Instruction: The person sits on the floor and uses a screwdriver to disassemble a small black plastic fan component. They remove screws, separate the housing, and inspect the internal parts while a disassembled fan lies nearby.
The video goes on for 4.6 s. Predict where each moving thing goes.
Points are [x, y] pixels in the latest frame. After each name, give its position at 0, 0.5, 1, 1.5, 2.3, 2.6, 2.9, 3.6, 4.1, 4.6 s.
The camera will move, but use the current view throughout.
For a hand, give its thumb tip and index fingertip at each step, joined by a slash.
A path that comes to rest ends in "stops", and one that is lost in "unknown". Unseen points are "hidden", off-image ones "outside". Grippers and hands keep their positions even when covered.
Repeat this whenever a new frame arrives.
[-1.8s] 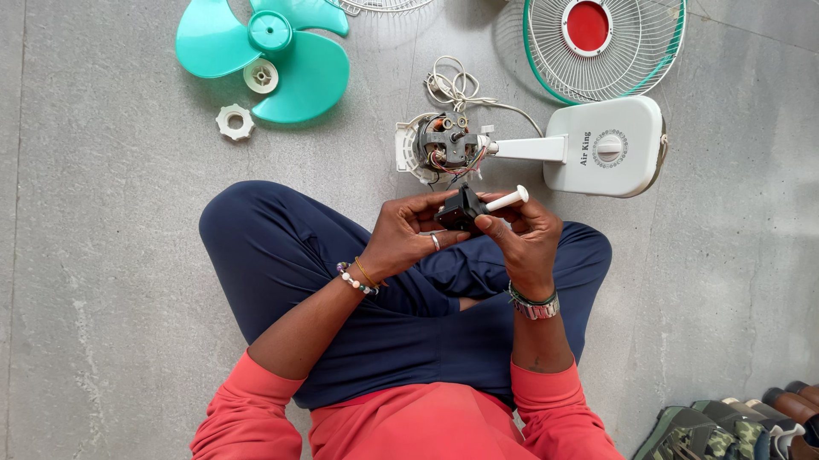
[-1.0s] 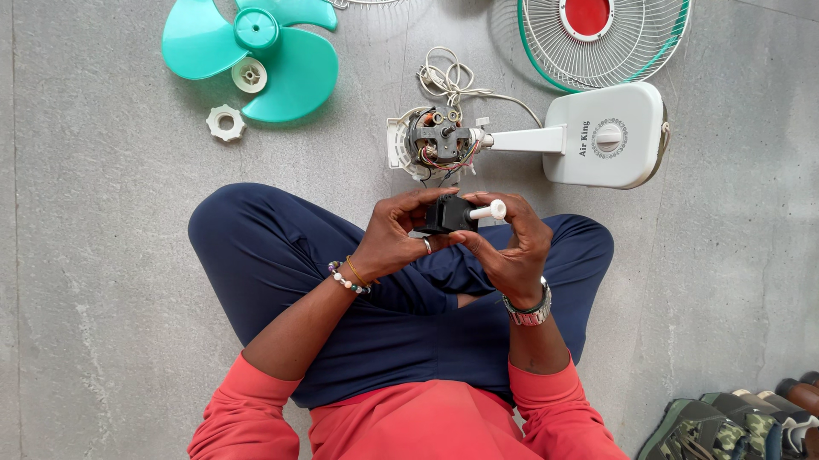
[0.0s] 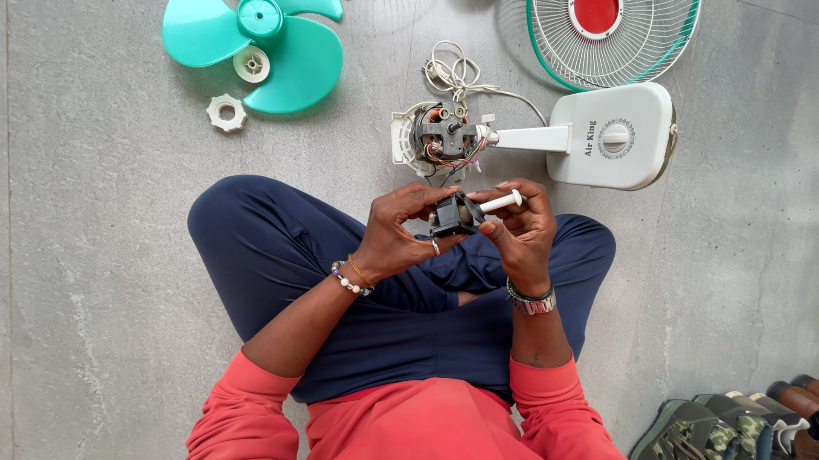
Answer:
white gear shaft with black cover plate: [481, 208] [482, 209] [481, 207] [477, 198] [477, 190] [479, 193] [483, 198] [493, 210] [494, 212] [495, 223]
left hand: [460, 240]/[459, 186] [459, 241]/[457, 197] [462, 240]/[455, 192] [459, 230]/[455, 177] [456, 222]/[450, 173] [457, 227]/[451, 177] [458, 231]/[455, 180] [449, 238]/[451, 195] [448, 244]/[449, 195] [450, 250]/[459, 193]
right hand: [481, 222]/[501, 185] [483, 221]/[503, 184] [483, 216]/[500, 178] [482, 211]/[502, 165] [488, 200]/[497, 160] [488, 205]/[502, 162] [490, 209]/[509, 167] [486, 225]/[517, 179] [487, 228]/[521, 182] [487, 246]/[528, 200]

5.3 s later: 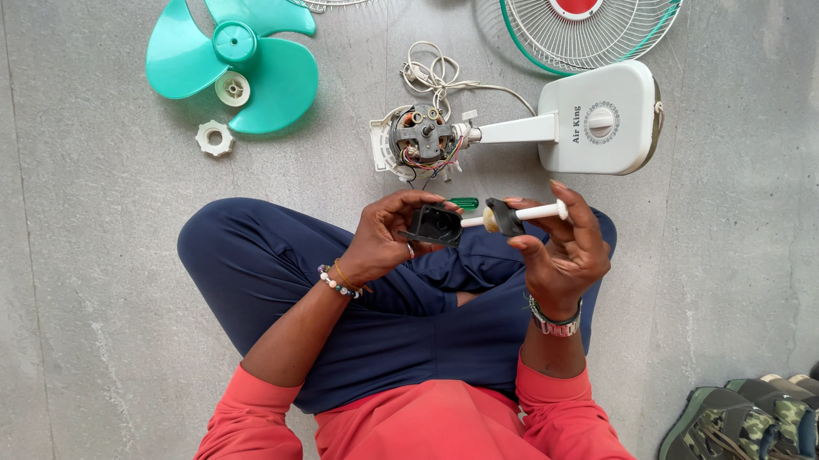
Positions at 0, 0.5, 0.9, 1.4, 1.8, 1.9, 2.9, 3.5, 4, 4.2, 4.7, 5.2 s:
black plastic gearbox housing: [435, 226] [432, 225] [428, 221] [428, 240] [427, 258] [427, 263] [432, 269] [433, 259] [441, 253] stops
white gear shaft with black cover plate: [509, 216] [521, 210] [516, 216] [507, 223] [500, 234] [499, 234] [495, 231] [495, 216] [492, 200] [489, 193] [484, 195] [495, 201]
left hand: [436, 249]/[443, 200] [438, 249]/[435, 203] [437, 245]/[429, 196] [429, 265]/[451, 224] [417, 287]/[454, 248] [419, 290]/[454, 250] [427, 297]/[457, 259] [435, 278]/[460, 235] [442, 276]/[465, 235] [445, 278]/[468, 235] [446, 280]/[471, 234] [443, 284]/[474, 241]
right hand: [510, 240]/[556, 184] [527, 231]/[567, 173] [528, 242]/[560, 181] [521, 254]/[551, 193] [513, 263]/[536, 204] [512, 265]/[531, 206] [515, 260]/[525, 194] [496, 259]/[530, 172] [505, 235]/[528, 162] [509, 217]/[522, 160] [499, 220]/[521, 161] [542, 203]/[553, 152]

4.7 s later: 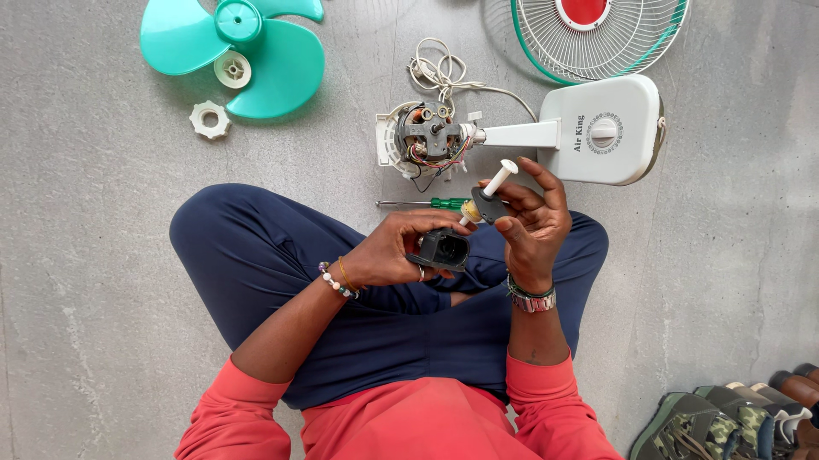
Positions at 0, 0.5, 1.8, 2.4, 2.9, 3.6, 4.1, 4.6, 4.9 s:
black plastic gearbox housing: [442, 250] [444, 255] [394, 218] [397, 216] [399, 215] [399, 218] [406, 221] stops
white gear shaft with black cover plate: [488, 195] [498, 201] [406, 129] [408, 131] [412, 130] [414, 132] [426, 136] stops
green-handled screwdriver: [431, 203] [431, 203] [441, 206] [487, 216] [465, 213] [478, 221] [544, 298] [495, 279] [505, 281]
left hand: [443, 278]/[472, 233] [440, 282]/[475, 241] [412, 243]/[413, 189] [413, 244]/[417, 190] [418, 243]/[421, 189] [418, 245]/[421, 191] [422, 247]/[429, 193] stops
right hand: [502, 221]/[526, 163] [546, 207]/[558, 157] [461, 213]/[465, 199] [500, 222]/[512, 208] [477, 217]/[487, 203] [497, 216]/[505, 203] [590, 344]/[632, 325] [533, 319]/[567, 299] [548, 322]/[585, 301]

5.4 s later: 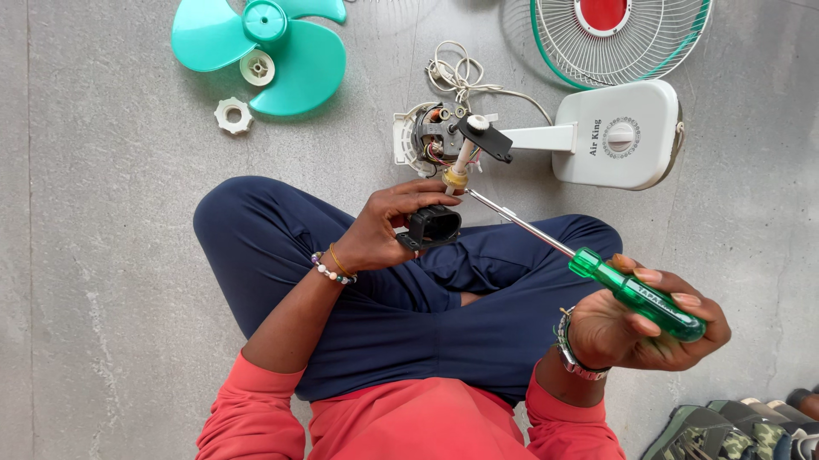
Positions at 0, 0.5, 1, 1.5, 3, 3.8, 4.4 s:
white gear shaft with black cover plate: [467, 152] [471, 158] [472, 160] [473, 161] [455, 165] [461, 167] [462, 169]
green-handled screwdriver: [586, 263] [589, 254] [584, 248] [585, 247] [588, 261] [584, 262] [578, 256]
left hand: [436, 244]/[457, 200] [440, 251]/[460, 209] [444, 253]/[461, 212] [442, 256]/[461, 214] [432, 267]/[457, 221] [440, 263]/[463, 221] [444, 264]/[464, 224]
right hand: [650, 320]/[689, 301] [656, 301]/[691, 285] [647, 293]/[680, 275] [648, 292]/[679, 274] [651, 310]/[683, 294] [648, 312]/[679, 296] [641, 302]/[672, 286]

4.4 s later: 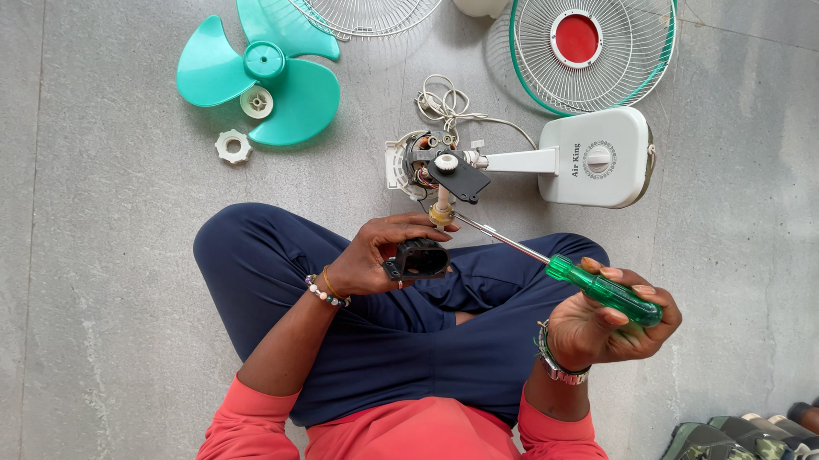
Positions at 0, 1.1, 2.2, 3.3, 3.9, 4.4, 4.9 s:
black plastic gearbox housing: [420, 259] [422, 259] [413, 254] [446, 279] [446, 278] [437, 255] [435, 248]
white gear shaft with black cover plate: [445, 192] [445, 192] [428, 183] [487, 219] [489, 230] [539, 225] [491, 250]
green-handled screwdriver: [559, 268] [564, 255] [478, 211] [471, 218] stops
left hand: [433, 282]/[450, 242] [433, 282]/[450, 242] [422, 277]/[438, 232] [439, 301]/[476, 265] [434, 301]/[477, 264] [442, 286]/[461, 240] [449, 272]/[456, 217]
right hand: [619, 310]/[648, 294] [624, 294]/[651, 273] [499, 196]/[502, 193] [498, 253]/[523, 195] [496, 224]/[496, 196] [550, 219]/[575, 202] [501, 247]/[518, 239]

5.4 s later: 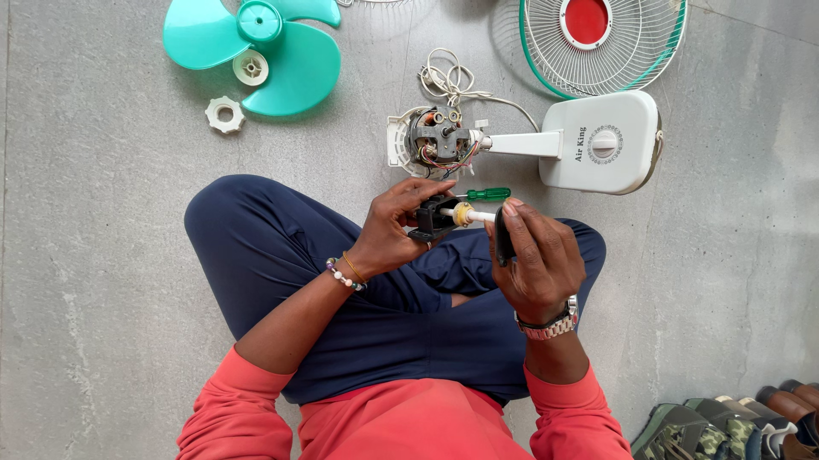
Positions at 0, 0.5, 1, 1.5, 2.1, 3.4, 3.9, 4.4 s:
left hand: [450, 235]/[457, 181] [443, 226]/[443, 173] [438, 220]/[432, 171] [442, 224]/[435, 174] [452, 240]/[456, 179] [449, 248]/[462, 193] stops
right hand: [491, 218]/[508, 207] [488, 215]/[515, 200] [476, 211]/[513, 188] [486, 208]/[513, 193] [510, 212]/[515, 186] [485, 213]/[506, 190] [476, 214]/[503, 194] [474, 216]/[498, 194]

